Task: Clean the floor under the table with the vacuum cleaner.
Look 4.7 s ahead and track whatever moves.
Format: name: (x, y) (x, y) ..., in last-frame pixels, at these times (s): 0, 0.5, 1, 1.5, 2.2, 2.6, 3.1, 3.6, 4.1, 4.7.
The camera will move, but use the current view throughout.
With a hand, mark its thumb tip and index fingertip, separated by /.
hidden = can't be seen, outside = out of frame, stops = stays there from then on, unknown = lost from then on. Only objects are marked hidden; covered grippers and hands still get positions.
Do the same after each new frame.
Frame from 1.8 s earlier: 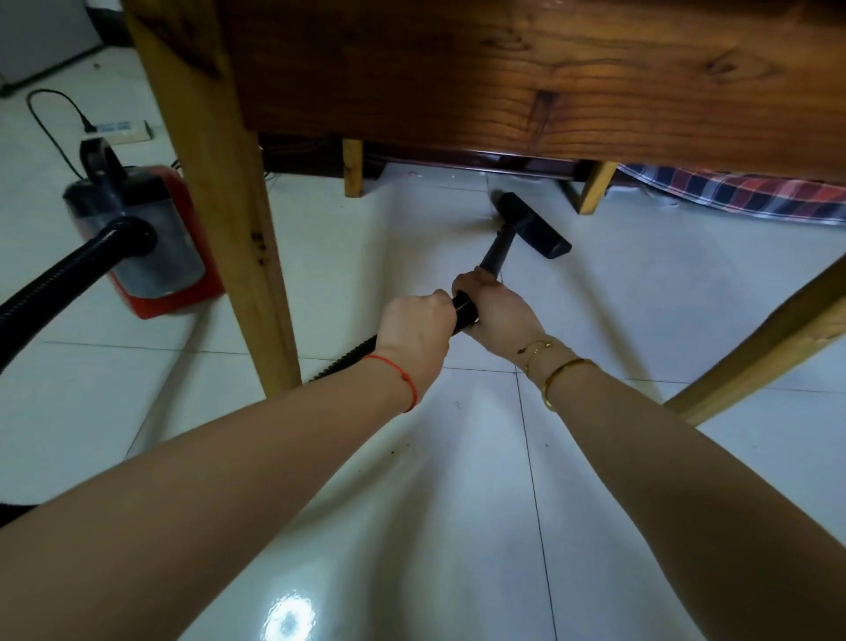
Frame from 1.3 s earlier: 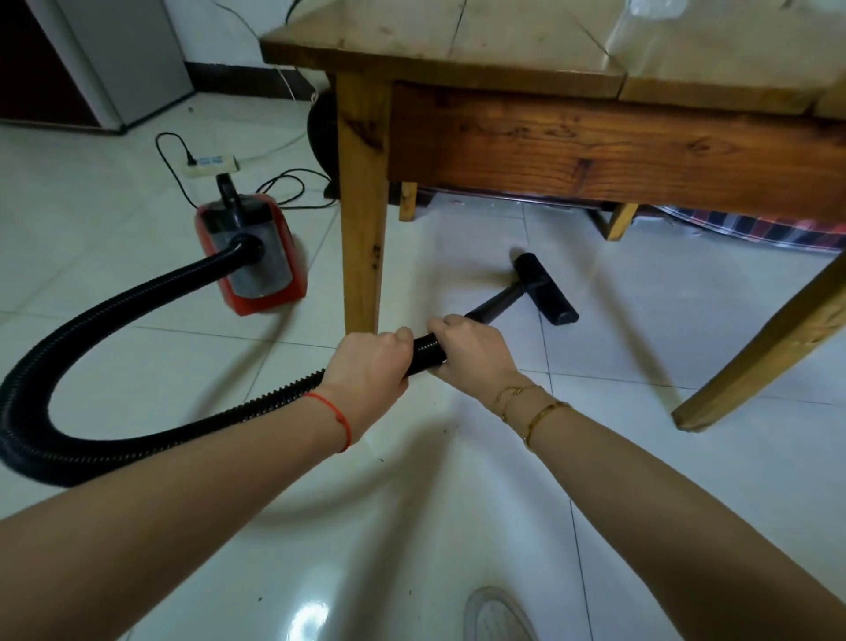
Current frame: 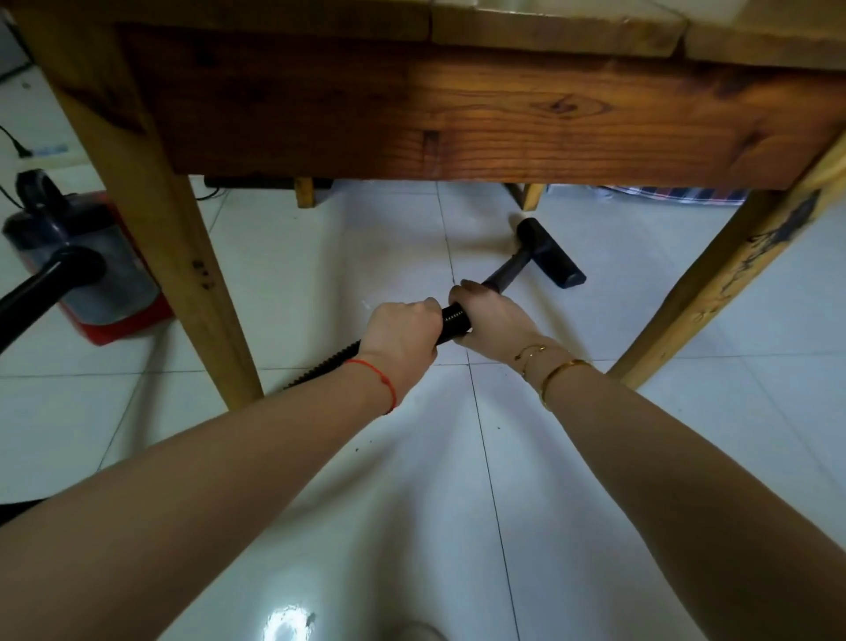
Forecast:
black vacuum hose with floor nozzle: (452, 321) (295, 395) (265, 415) (458, 386) (265, 438) (56, 539) (204, 482) (314, 383) (100, 496) hidden
left hand: (426, 322)/(424, 309) (267, 408)/(259, 377) (227, 430)/(224, 397) (419, 385)/(425, 367) (216, 456)/(219, 429) outside (131, 512)/(141, 476) (256, 396)/(256, 373) outside unknown
right hand: (460, 329)/(458, 312) (310, 399)/(325, 371) (280, 409)/(301, 387) (460, 389)/(466, 373) (277, 437)/(281, 418) (96, 528)/(95, 502) (215, 483)/(208, 452) (324, 405)/(319, 372) (147, 527)/(139, 474) outside

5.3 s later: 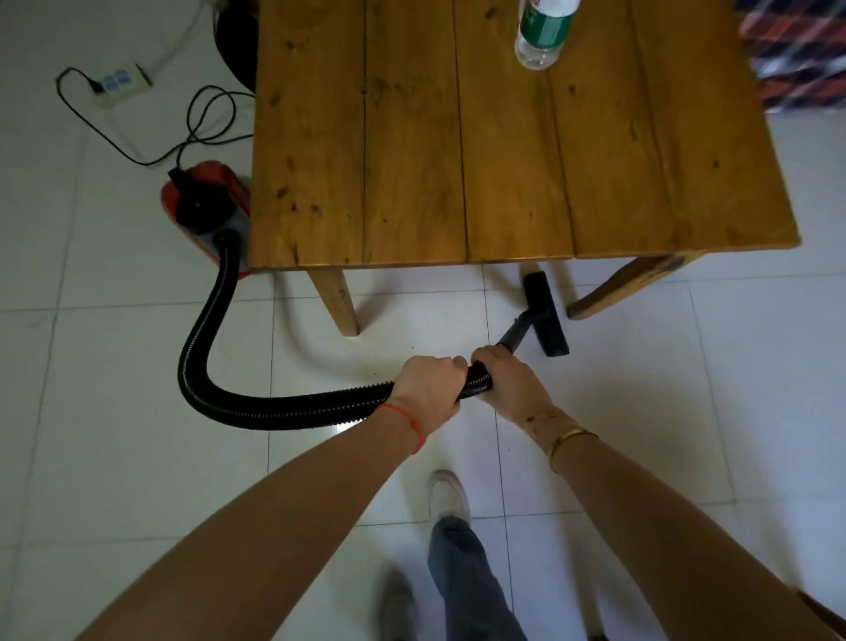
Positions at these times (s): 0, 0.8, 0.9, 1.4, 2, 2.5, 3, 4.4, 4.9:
black vacuum hose with floor nozzle: (476, 379) (269, 396) (241, 400) (267, 410) (470, 376) (414, 389) (198, 434) outside (125, 206)
left hand: (455, 380)/(454, 361) (242, 399)/(245, 378) (212, 401)/(216, 380) (238, 408)/(244, 388) (454, 375)/(456, 355) (397, 385)/(398, 365) (160, 437)/(169, 413) outside (86, 198)/(90, 185)
right hand: (473, 387)/(477, 371) (281, 399)/(287, 390) (250, 407)/(260, 394) (275, 413)/(285, 403) (459, 386)/(465, 367) (412, 396)/(419, 384) (206, 440)/(220, 425) outside/(6, 318) (141, 215)/(147, 211)

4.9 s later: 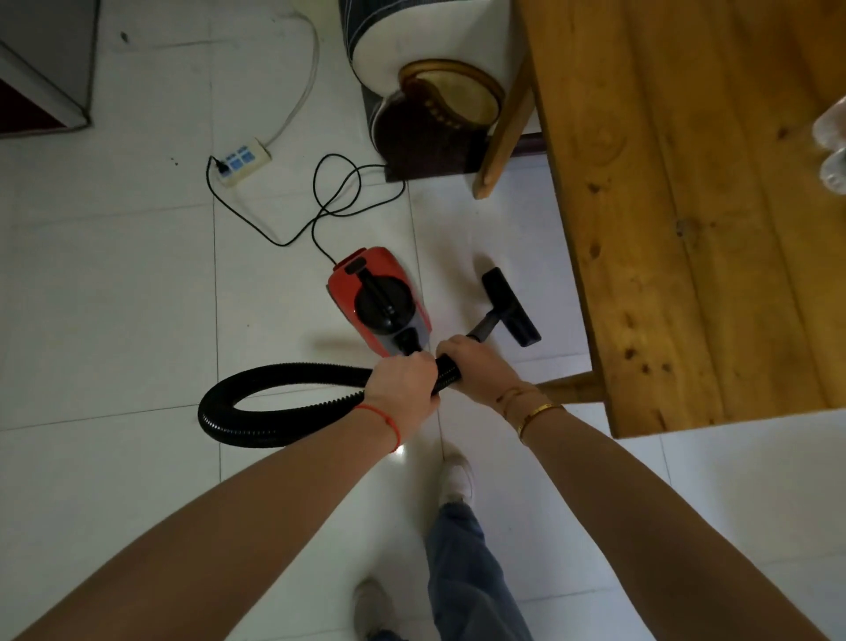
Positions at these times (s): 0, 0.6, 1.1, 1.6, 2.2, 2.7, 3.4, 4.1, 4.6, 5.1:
black vacuum hose with floor nozzle: (446, 371) (432, 303) (315, 277) (323, 223) (383, 155) (316, 159) (383, 153) (329, 215) (401, 219) (461, 213)
left hand: (434, 378)/(424, 360) (419, 306)/(408, 290) (296, 281)/(288, 261) (305, 220)/(297, 202) (367, 151)/(357, 138) (300, 146)/(290, 138) (371, 145)/(359, 133) (312, 209)/(309, 191) (388, 210)/(386, 194) (449, 203)/(444, 189)
right hand: (445, 371)/(445, 364) (426, 308)/(426, 303) (321, 281)/(316, 279) (321, 238)/(315, 226) (381, 174)/(378, 166) (319, 175)/(318, 174) (382, 173)/(379, 166) (324, 231)/(321, 217) (397, 233)/(395, 224) (452, 230)/(453, 219)

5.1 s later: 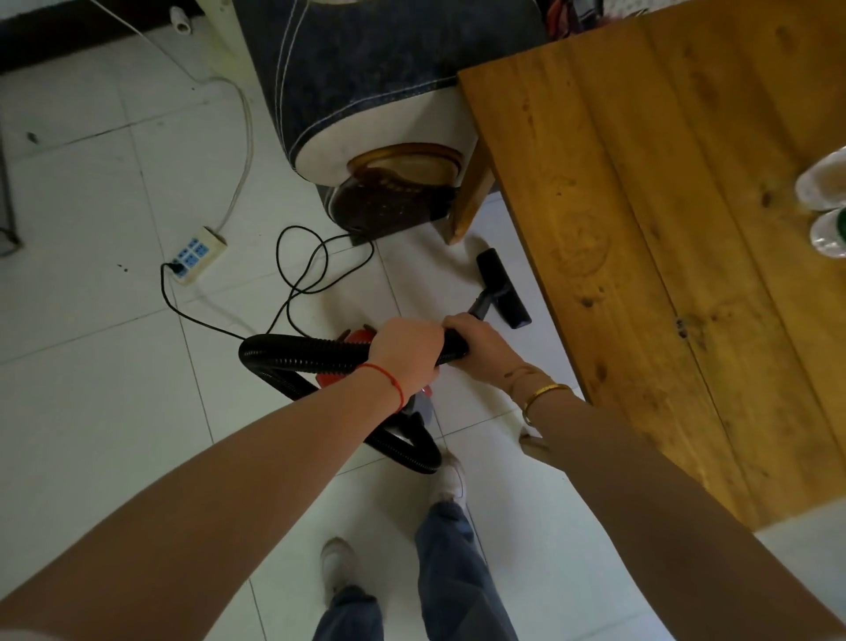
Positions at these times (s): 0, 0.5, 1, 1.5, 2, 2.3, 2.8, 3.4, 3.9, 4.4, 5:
black vacuum hose with floor nozzle: (452, 345) (392, 429) (404, 491) (504, 462) (463, 491) (413, 558) outside outside outside outside outside
left hand: (440, 348)/(431, 330) (376, 437)/(372, 411) (390, 502)/(387, 474) (487, 459)/(482, 448) (451, 499)/(451, 473) (395, 573)/(396, 545) outside outside outside outside outside
right hand: (444, 355)/(443, 343) (387, 433)/(384, 421) (380, 489)/(392, 474) (488, 464)/(491, 451) (448, 490)/(453, 488) (398, 551)/(401, 539) outside/(381, 628) outside outside outside outside

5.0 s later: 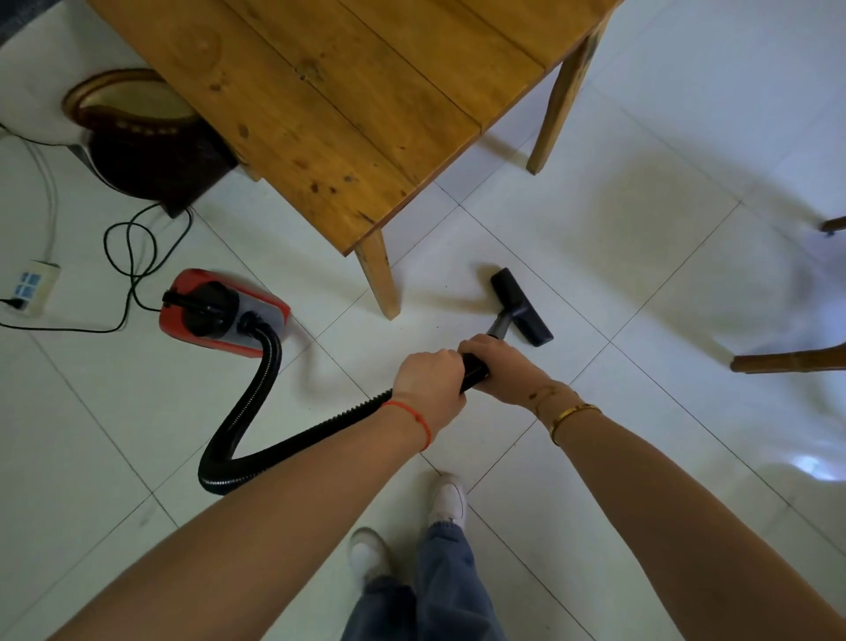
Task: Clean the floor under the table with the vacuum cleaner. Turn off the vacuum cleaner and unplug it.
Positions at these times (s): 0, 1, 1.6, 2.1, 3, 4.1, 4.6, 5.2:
black vacuum hose with floor nozzle: (472, 370) (380, 412) (540, 252) (536, 224) (340, 409) (139, 283) (58, 235) (74, 247)
left hand: (455, 372)/(450, 359) (365, 419)/(356, 405) (539, 245)/(526, 241) (539, 216)/(522, 209) (314, 413)/(313, 393) (66, 277)/(58, 244) outside outside
right hand: (464, 378)/(460, 368) (383, 415)/(380, 406) (535, 262)/(530, 255) (526, 238)/(521, 229) (339, 422)/(338, 403) (204, 322)/(205, 306) (145, 308)/(151, 293) (133, 330)/(148, 313)

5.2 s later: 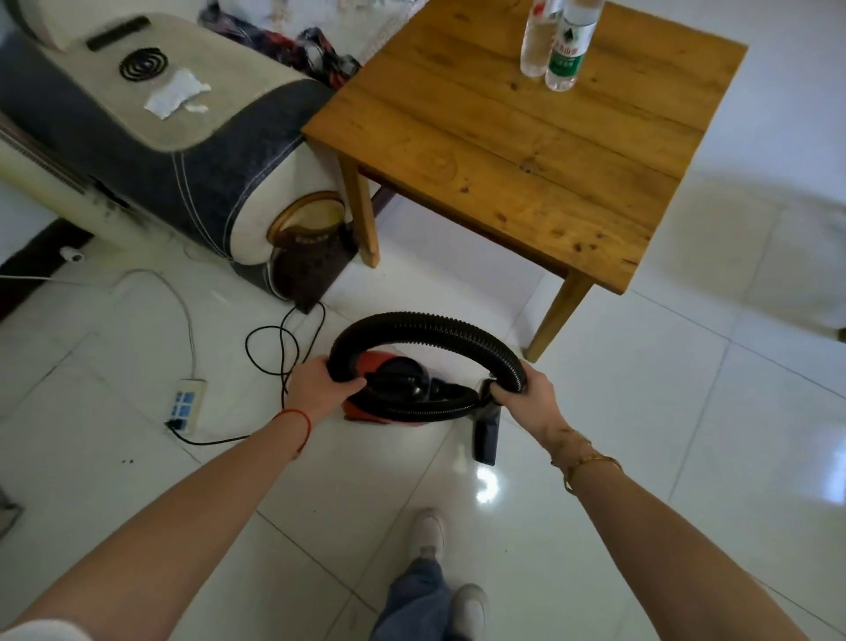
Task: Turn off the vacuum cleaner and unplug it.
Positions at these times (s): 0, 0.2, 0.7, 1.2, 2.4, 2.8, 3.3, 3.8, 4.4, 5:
black vacuum hose with floor nozzle: (430, 330) (429, 311) (413, 278) (451, 235) (351, 226) (364, 235) (373, 233) (347, 210) (236, 94) (295, 94)
red vacuum cleaner canister: (397, 386) (397, 386) (397, 386) (397, 386) (397, 386) (397, 386) (397, 386) (387, 386) (340, 359) (349, 339)
left hand: (365, 380)/(346, 375) (370, 395)/(354, 395) (392, 390)/(377, 376) (423, 376)/(408, 365) (354, 404)/(352, 374) (353, 404)/(348, 376) (363, 399)/(351, 368) (384, 379)/(385, 368) (332, 337)/(330, 324) (341, 316)/(336, 304)
right hand: (497, 389)/(499, 373) (493, 385)/(497, 367) (430, 404)/(466, 365) (413, 376)/(457, 350) (400, 358)/(419, 331) (398, 354)/(414, 331) (400, 351)/(418, 327) (404, 341)/(422, 321) (330, 246)/(346, 229) (338, 211)/(350, 191)

